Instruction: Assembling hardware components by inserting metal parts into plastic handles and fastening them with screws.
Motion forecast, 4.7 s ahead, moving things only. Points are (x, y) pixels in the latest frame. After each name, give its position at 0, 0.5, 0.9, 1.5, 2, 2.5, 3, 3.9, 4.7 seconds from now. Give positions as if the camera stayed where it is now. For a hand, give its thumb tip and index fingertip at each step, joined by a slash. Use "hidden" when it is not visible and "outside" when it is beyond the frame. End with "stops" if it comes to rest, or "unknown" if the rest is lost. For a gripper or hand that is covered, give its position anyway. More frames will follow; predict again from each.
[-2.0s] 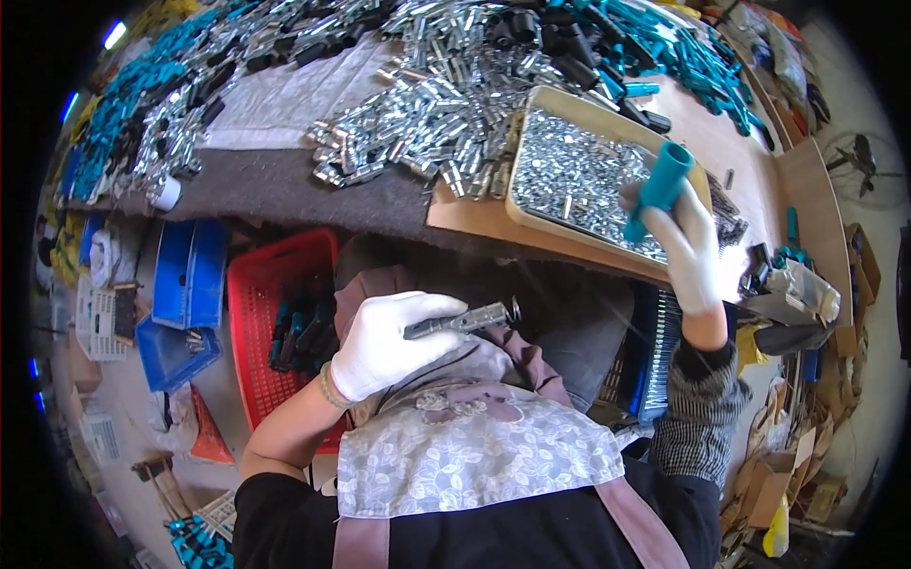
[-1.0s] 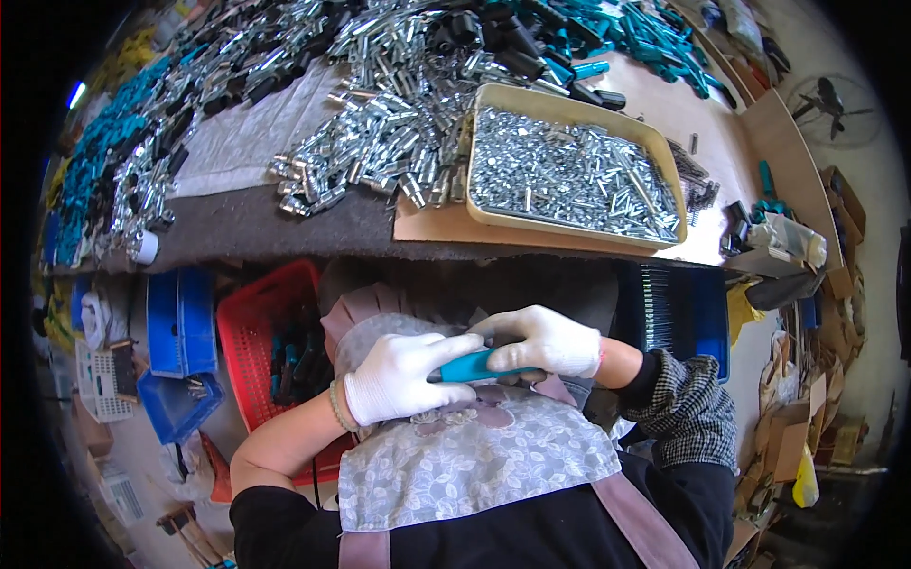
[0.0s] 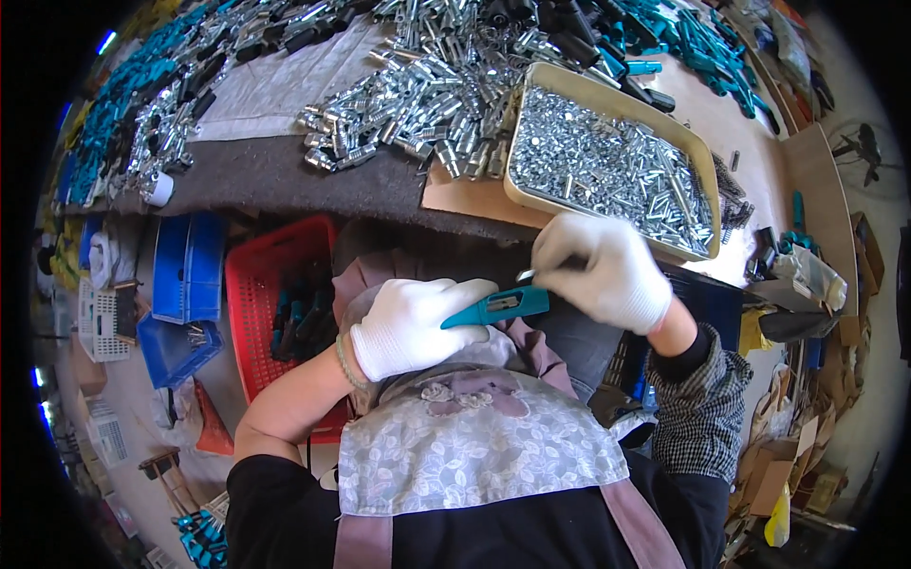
teal plastic sleeve: (500, 306) (476, 304) (473, 317) (474, 333) (480, 307) (496, 288) (498, 255) (498, 287) (488, 301)
small metal insert: (525, 275) (502, 301) (498, 312) (493, 328) hidden hidden hidden hidden hidden
long metal rod: hidden (680, 194) (680, 194) (680, 194) (680, 194) (675, 192) (670, 213) (692, 198) (684, 212)
left hand: (484, 335)/(490, 291) (468, 327)/(469, 291) (473, 337)/(473, 303) (472, 352)/(483, 313) (464, 333)/(480, 283) (458, 326)/(466, 282) (469, 306)/(470, 249) (458, 319)/(464, 268) (459, 331)/(473, 284)
right hand: (546, 278)/(546, 269) (520, 305)/(522, 297) (503, 313)/(498, 304) (500, 350)/(503, 321) (493, 330)/(511, 293) (671, 205)/(684, 207) (655, 294)/(683, 245) (684, 215)/(682, 206) (546, 170)/(552, 168)

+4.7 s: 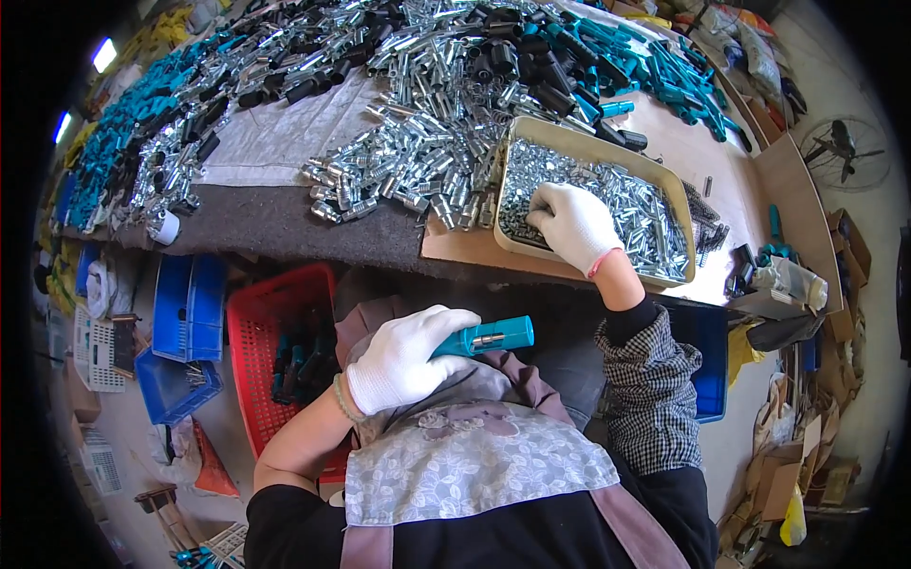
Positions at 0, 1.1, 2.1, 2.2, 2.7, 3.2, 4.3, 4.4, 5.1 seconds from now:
slotted metal barrel tube: hidden hidden hidden hidden hidden hidden (460, 331) (460, 331) (486, 354)
teal plastic sleeve: (485, 339) (462, 353) (502, 347) (501, 344) (475, 294) (490, 273) (494, 256) (501, 258) (526, 302)
black grip sleeve: hidden hidden (633, 139) (633, 139) (633, 139) (633, 139) (631, 132) (641, 122) (587, 240)
left hand: (460, 367)/(472, 324) (454, 369)/(476, 302) (468, 374)/(483, 338) (468, 375)/(482, 341) (461, 326)/(457, 291) (477, 313)/(472, 273) (475, 265)/(488, 256) (487, 270)/(496, 258) (509, 292)/(531, 287)
right hand: (531, 216)/(536, 214) (476, 351)/(477, 339) (532, 216)/(539, 215) (532, 215)/(539, 215) (543, 200)/(543, 195) (491, 288)/(513, 276) (630, 146)/(630, 133) (633, 140)/(636, 126) (584, 261)/(589, 195)

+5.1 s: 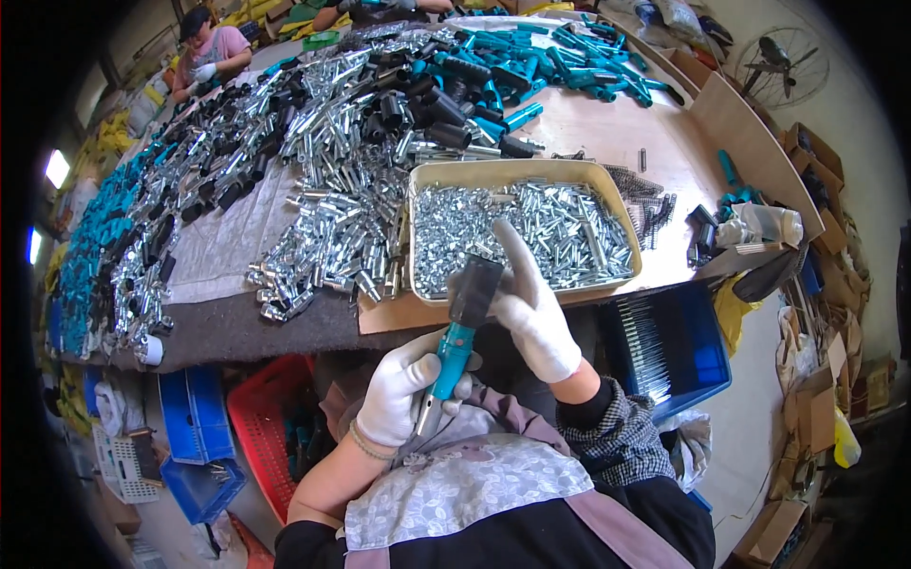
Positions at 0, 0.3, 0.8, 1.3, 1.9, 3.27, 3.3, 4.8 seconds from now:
teal plastic sleeve: (454, 356) (455, 379) (475, 377) (462, 353) (424, 295) (379, 403) (378, 406) (393, 456)
black grip sleeve: (475, 290) (480, 334) (485, 374) (473, 348) (428, 281) (387, 397) (386, 400) (410, 452)
teal pistol-grip handle: hidden hidden hidden hidden hidden (497, 365) (497, 367) (473, 427)
left hand: (426, 356)/(463, 337) (458, 368)/(482, 331) (494, 403)/(474, 363) (479, 380)/(460, 339) (446, 317)/(424, 284) (399, 426)/(385, 373) (398, 430)/(385, 378) (397, 456)/(397, 435)
right hand: (491, 305)/(494, 228) (482, 339)/(482, 292) (635, 220)/(637, 220) (599, 218)/(594, 209) (487, 135)/(480, 127) (508, 346)/(473, 334) (505, 348)/(470, 337) (462, 373)/(432, 358)

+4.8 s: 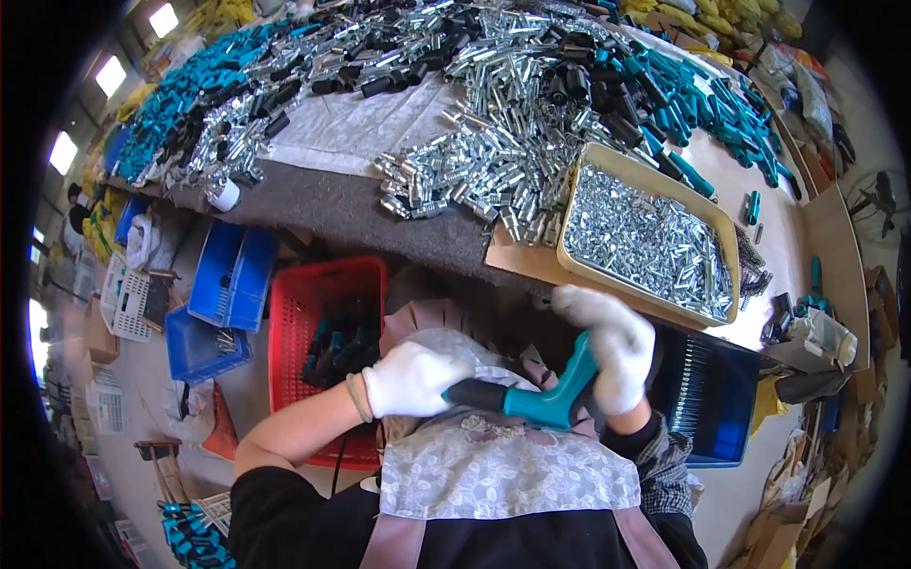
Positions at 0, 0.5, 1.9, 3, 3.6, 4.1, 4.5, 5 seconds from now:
slotted metal barrel tube: hidden hidden (498, 301) (494, 340) (502, 356) (510, 356) (501, 355) (509, 358)
teal plastic sleeve: (453, 394) hidden (515, 337) (531, 358) (532, 365) stops
black grip sleeve: (478, 395) (459, 343) (529, 377) hidden hidden hidden hidden hidden
teal pistol-grip handle: (561, 394) (503, 341) (547, 405) (610, 383) (609, 378) (618, 378) stops
silver metal nozzle: hidden hidden (437, 209) (458, 315) (478, 342) (479, 340) (464, 336) (484, 347)
left hand: (456, 396)/(468, 375) (454, 361)/(456, 342) (436, 217)/(438, 203) (471, 334)/(474, 306) (472, 354)/(486, 339) (473, 361)/(497, 345) (471, 350)/(478, 329) (470, 366)/(492, 350)
right hand: (592, 337)/(569, 312) (546, 366)/(521, 336) (505, 347)/(493, 311) (507, 363)/(508, 342) (510, 374)/(503, 354) (516, 373)/(509, 352) stops

